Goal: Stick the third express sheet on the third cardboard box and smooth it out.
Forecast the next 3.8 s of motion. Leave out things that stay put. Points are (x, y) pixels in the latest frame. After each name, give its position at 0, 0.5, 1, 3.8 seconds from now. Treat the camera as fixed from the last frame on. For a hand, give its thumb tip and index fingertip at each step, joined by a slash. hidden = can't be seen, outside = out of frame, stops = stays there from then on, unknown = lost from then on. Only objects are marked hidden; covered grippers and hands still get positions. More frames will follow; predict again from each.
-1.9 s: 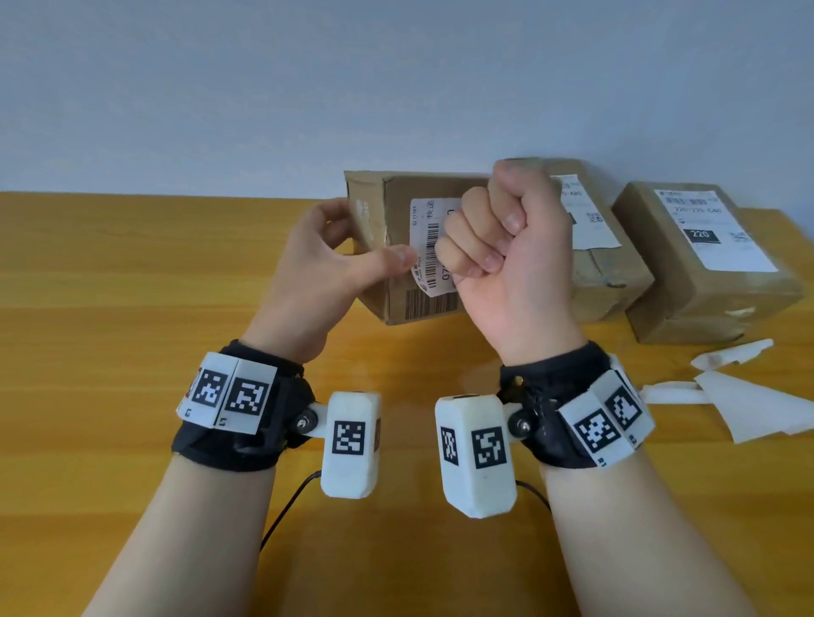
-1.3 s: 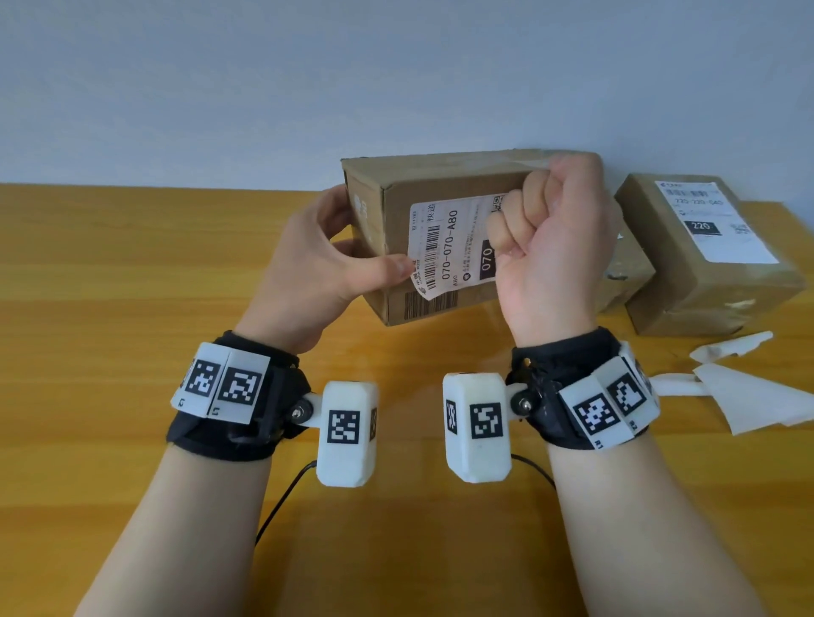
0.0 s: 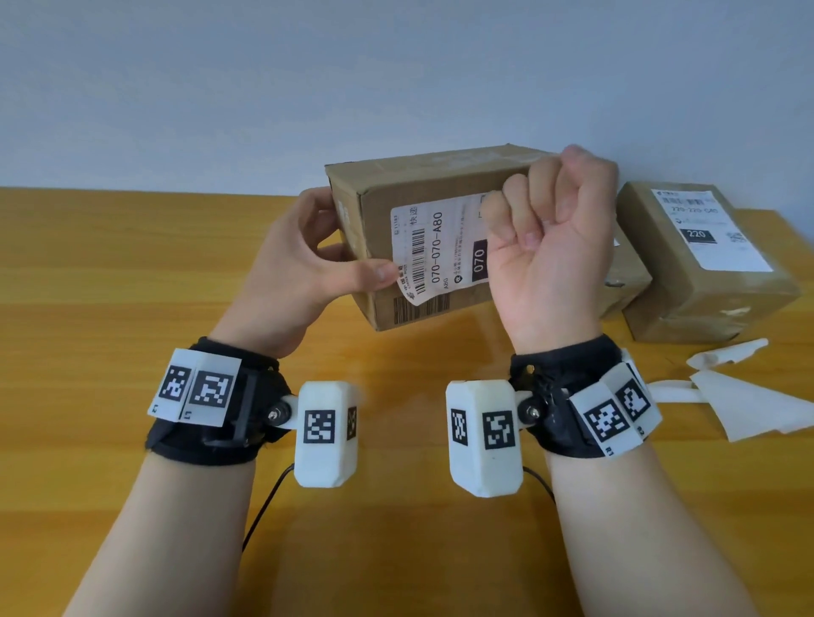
cardboard box with 070 shipping label: (452, 233) (452, 242) hidden (470, 240)
left hand: (397, 270)/(366, 210) (418, 259)/(373, 210) unknown
right hand: (546, 157)/(562, 215) (561, 135)/(480, 130) unknown

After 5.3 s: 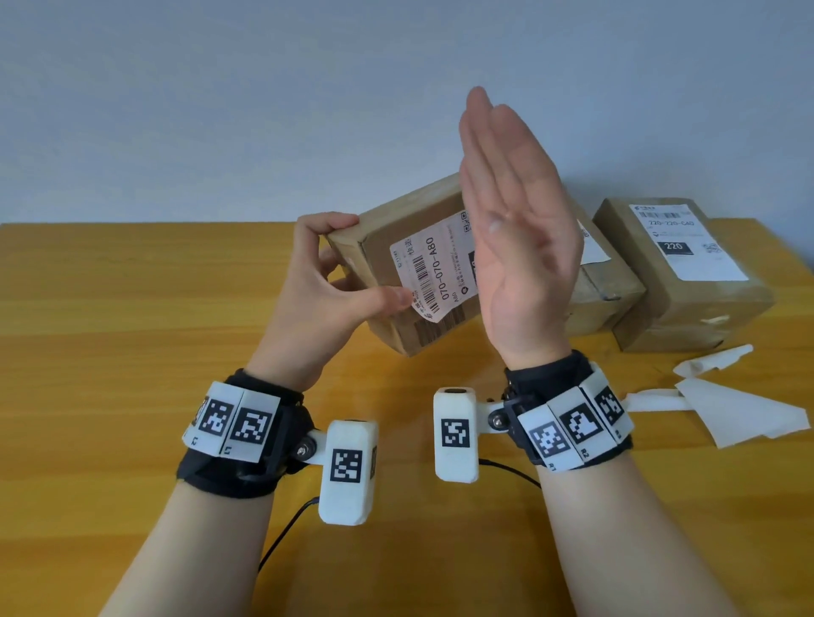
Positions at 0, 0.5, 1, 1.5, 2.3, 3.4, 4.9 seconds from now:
cardboard box with 070 shipping label: (448, 252) (449, 245) (448, 249) (447, 244) (447, 248) (408, 197) (427, 252)
left hand: (409, 301)/(358, 233) (418, 302)/(360, 236) (408, 308)/(355, 239) (406, 303)/(352, 238) (410, 306)/(358, 243) (361, 278)/(313, 253) (414, 309)/(387, 266)
right hand: (456, 229)/(486, 140) (443, 222)/(435, 158) (488, 226)/(485, 134) (504, 226)/(522, 134) (470, 240)/(491, 143) (505, 230)/(528, 139) (431, 250)/(437, 157)

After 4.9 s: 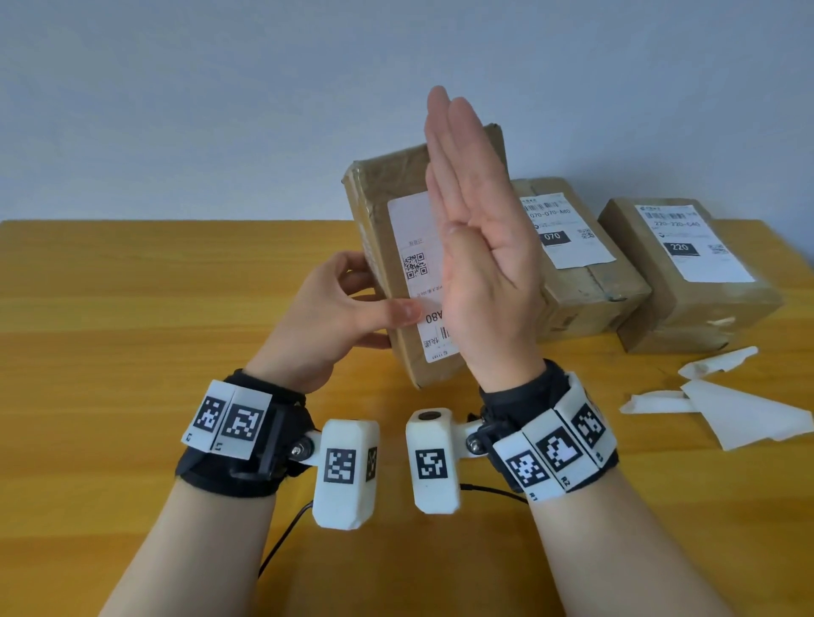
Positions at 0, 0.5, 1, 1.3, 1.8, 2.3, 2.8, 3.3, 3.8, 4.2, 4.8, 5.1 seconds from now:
cardboard box with 070 shipping label: (432, 252) (433, 253) (396, 223) (396, 227) (394, 218) (397, 223) (395, 221) (397, 228) (400, 227) (387, 219) (412, 213) (429, 202)
left hand: (420, 309)/(392, 265) (420, 309)/(386, 266) (404, 307)/(359, 254) (413, 310)/(338, 218) (406, 265)/(374, 241) (403, 272)/(372, 245) (392, 269)/(354, 239) (411, 271)/(360, 235) (406, 276)/(362, 235) (384, 262)/(346, 221) (413, 267)/(371, 225) (441, 269)/(384, 202)
right hand: (437, 249)/(444, 155) (468, 238)/(494, 145) (497, 230)/(533, 151) (449, 243)/(469, 152) (417, 259)/(424, 176) (428, 260)/(434, 180) (483, 252)/(510, 172) (422, 280)/(422, 190) (452, 240)/(463, 167) (486, 262)/(495, 169) (441, 251)/(436, 156) (530, 190)/(521, 97)

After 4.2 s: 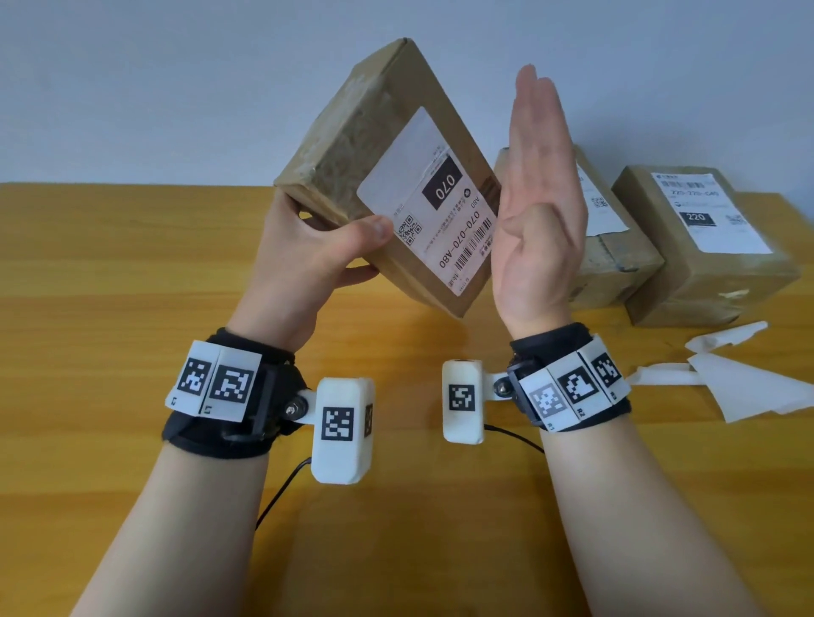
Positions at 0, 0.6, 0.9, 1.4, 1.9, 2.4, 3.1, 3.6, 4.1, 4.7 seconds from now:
cardboard box with 070 shipping label: (394, 178) (421, 170) (441, 152) (381, 108) (395, 152) (432, 275) (462, 267) (470, 235) (473, 227) (435, 227)
taped cardboard box with 070 label: (595, 232) (595, 232) (595, 232) (595, 232) (595, 232) (595, 232) (595, 232) (595, 232) (595, 232) (561, 244)
cardboard box with 220 label: (702, 244) (702, 244) (702, 244) (702, 244) (702, 244) (702, 244) (702, 244) (702, 244) (702, 244) (644, 247)
left hand: (391, 222)/(351, 182) (421, 225)/(378, 184) (453, 222)/(393, 156) (357, 182)/(302, 143) (102, 105)/(307, 164) (346, 322)/(345, 248) (451, 282)/(419, 234) (458, 243)/(436, 206) (456, 233)/(438, 207) (400, 226)/(396, 208)
right hand: (496, 225)/(509, 127) (451, 211)/(448, 107) (554, 130)/(543, 36) (597, 120)/(634, 76) (481, 219)/(462, 251) (490, 258)/(530, 194) (651, 226)/(632, 202) (620, 246)/(606, 234) (685, 242)/(677, 213) (644, 241)/(664, 218)

